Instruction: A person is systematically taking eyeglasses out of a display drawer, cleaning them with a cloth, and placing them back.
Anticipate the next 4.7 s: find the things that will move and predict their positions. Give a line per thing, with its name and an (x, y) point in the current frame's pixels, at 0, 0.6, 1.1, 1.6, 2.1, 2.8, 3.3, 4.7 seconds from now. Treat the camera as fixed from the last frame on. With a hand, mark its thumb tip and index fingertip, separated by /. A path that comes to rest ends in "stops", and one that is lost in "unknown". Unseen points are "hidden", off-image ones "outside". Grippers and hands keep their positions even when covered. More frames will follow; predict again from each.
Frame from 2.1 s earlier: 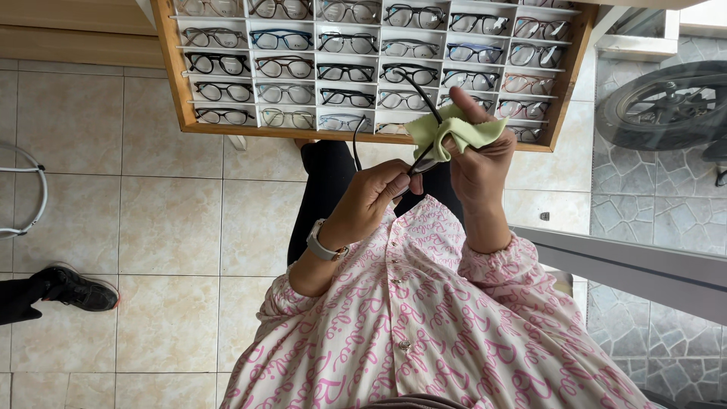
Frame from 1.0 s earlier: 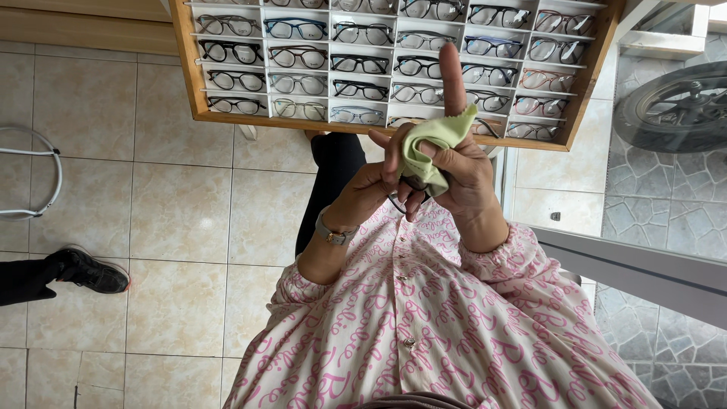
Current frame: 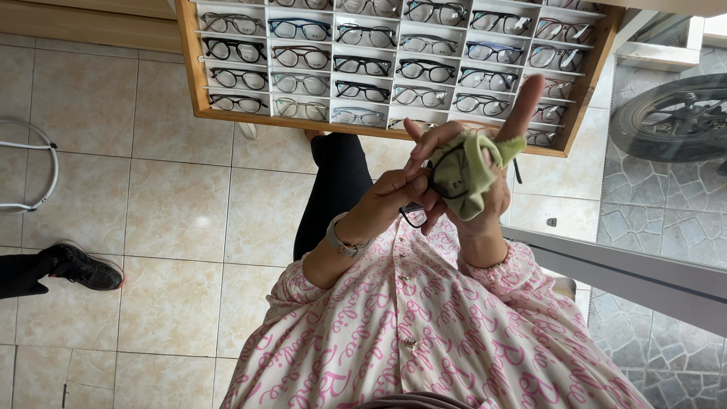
light green cleaning cloth: (474, 170) (432, 167) (451, 167) (467, 150) (408, 148) (387, 140) (394, 138) (402, 149)
black-framed eyeglasses: (433, 187) (427, 164) (424, 170) (424, 155) (407, 126) (383, 115) (394, 112) (390, 123)
left hand: (424, 186)/(438, 205) (418, 173)/(433, 178) (417, 173)/(430, 165) (413, 158)/(422, 175) (399, 149)/(414, 133) (368, 141)/(393, 134) (373, 142)/(403, 132) (385, 144)/(400, 135)
right hand: (471, 176)/(531, 108) (424, 182)/(448, 133) (447, 181)/(441, 126) (502, 124)/(485, 78) (414, 145)/(441, 83) (386, 138)/(410, 82) (398, 131)/(414, 77) (390, 160)/(416, 96)

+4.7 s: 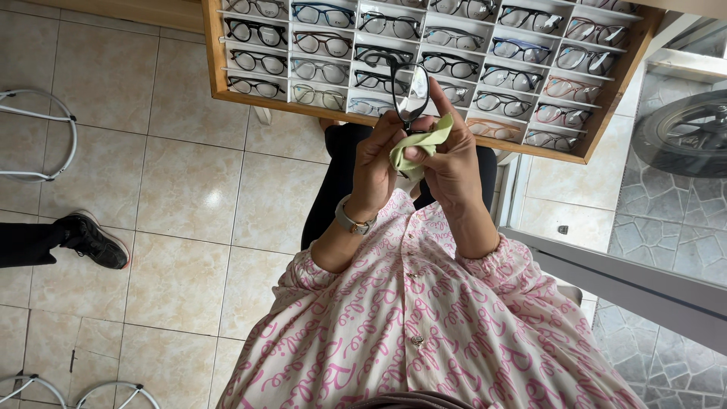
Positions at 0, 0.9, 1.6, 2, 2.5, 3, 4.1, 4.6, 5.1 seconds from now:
light green cleaning cloth: (419, 147) (426, 145) (420, 163) (451, 158) (412, 188) (496, 112) (435, 153) (439, 149) (440, 168)
black-framed eyeglasses: (409, 119) (405, 118) (396, 114) (411, 137) (385, 116) (380, 117) (380, 119) (416, 152) (393, 137)
left hand: (403, 141)/(419, 132) (405, 139)/(420, 123) (395, 139)/(406, 119) (427, 167)/(434, 149) (373, 135)/(392, 125) (371, 132)/(385, 138) (372, 133)/(383, 133) (416, 169)/(412, 162) (399, 143)/(367, 105)
right hand: (406, 157)/(437, 93) (415, 162)/(443, 93) (405, 169)/(439, 112) (444, 155)/(464, 124) (415, 187)/(443, 147) (503, 127)/(499, 115) (438, 161)/(437, 158) (449, 155)/(452, 141) (447, 170)/(440, 164)

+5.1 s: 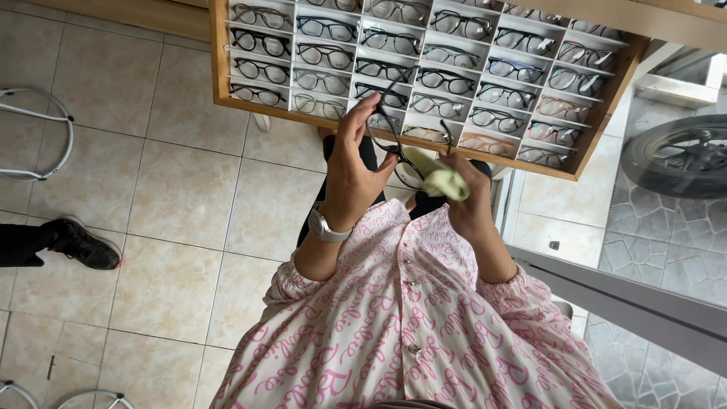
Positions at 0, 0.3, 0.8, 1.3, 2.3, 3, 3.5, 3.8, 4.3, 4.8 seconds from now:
light green cleaning cloth: (441, 177) (414, 146) (456, 192) (438, 143) (586, 68) outside outside outside outside (530, 75)
black-framed eyeglasses: (396, 145) (433, 132) (379, 157) (420, 164) outside outside outside outside outside hidden
maroon-framed eyeglasses: hidden hidden hidden hidden hidden hidden hidden hidden outside (524, 76)
left hand: (402, 150)/(373, 112) (423, 168)/(411, 147) (390, 166)/(378, 143) (428, 192)/(406, 174) outside outside outside unknown
right hand: (447, 179)/(440, 173) (414, 161)/(417, 163) (473, 197)/(460, 202) (449, 173)/(442, 157) (593, 99)/(569, 78) outside outside outside outside (513, 76)/(518, 75)

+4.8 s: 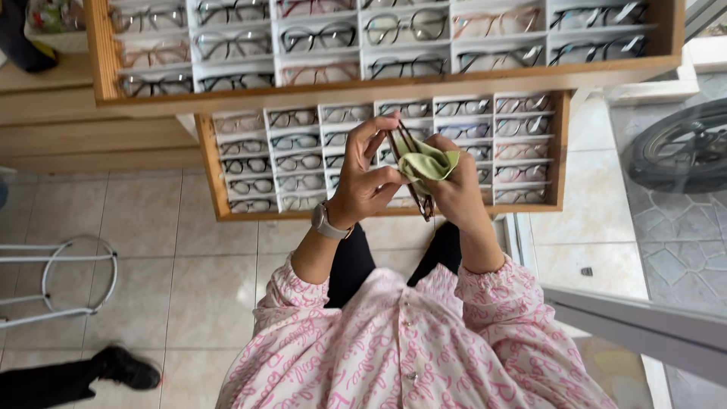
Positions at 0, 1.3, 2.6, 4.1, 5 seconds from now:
light green cleaning cloth: (426, 161) (456, 176) (347, 259) (376, 215) (392, 239)
maroon-framed eyeglasses: (413, 168) (345, 239) (334, 234) (349, 257) (370, 243)
left hand: (417, 179)/(415, 182) (353, 247)/(309, 236) (343, 239)/(282, 224) (338, 267)/(346, 249) (373, 265)/(370, 265)
right hand: (412, 166)/(418, 163) (456, 203)/(460, 196) (382, 265)/(369, 270) (377, 214)/(364, 218) (376, 236)/(407, 184)

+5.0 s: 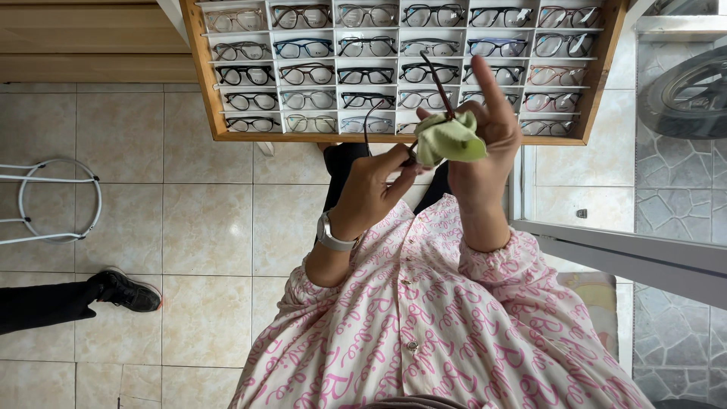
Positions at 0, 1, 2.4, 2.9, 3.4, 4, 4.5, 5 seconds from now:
light green cleaning cloth: (448, 140) (457, 167) (409, 174) (403, 170) (402, 145) (405, 155) (396, 162) (404, 166)
maroon-framed eyeglasses: (418, 145) (416, 157) (393, 136) (383, 129) (374, 126) (385, 137) (383, 136) (361, 131)
left hand: (417, 173)/(413, 173) (416, 179)/(416, 190) (393, 160)/(414, 145) (379, 152)/(388, 132) (369, 142)/(377, 122) (384, 156)/(392, 132) (384, 154)/(393, 135) (365, 156)/(376, 152)
right hand: (432, 134)/(472, 72) (437, 164)/(456, 118) (402, 160)/(420, 113) (391, 176)/(403, 111) (413, 169)/(411, 133) (407, 144)/(416, 134) (396, 170)/(406, 125) (420, 167)/(420, 136)

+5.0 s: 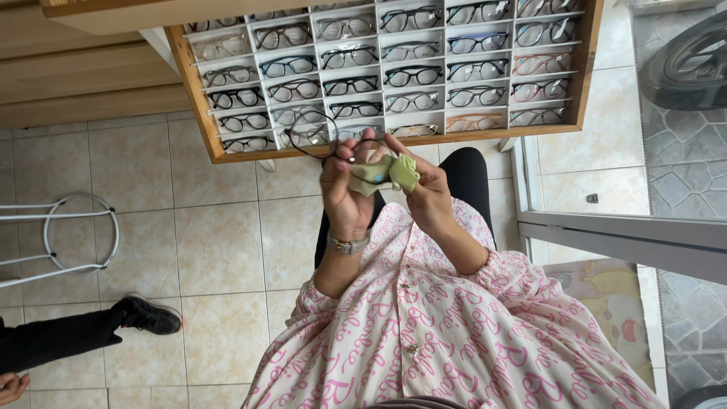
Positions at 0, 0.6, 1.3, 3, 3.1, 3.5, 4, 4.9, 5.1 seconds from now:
light green cleaning cloth: (386, 174) (420, 160) (433, 173) outside outside outside outside (403, 170) (437, 180)
maroon-framed eyeglasses: (338, 144) (392, 174) (419, 165) hidden hidden hidden hidden hidden hidden
gray translucent eyeglasses: hidden hidden outside outside outside outside outside (403, 171) (379, 167)
left hand: (344, 168)/(355, 163) (411, 197)/(396, 202) (423, 179)/(411, 175) unknown
right hand: (401, 174)/(398, 143) (438, 153)/(430, 117) (441, 176)/(425, 170) outside outside outside outside (413, 171)/(408, 161) (433, 175)/(433, 174)

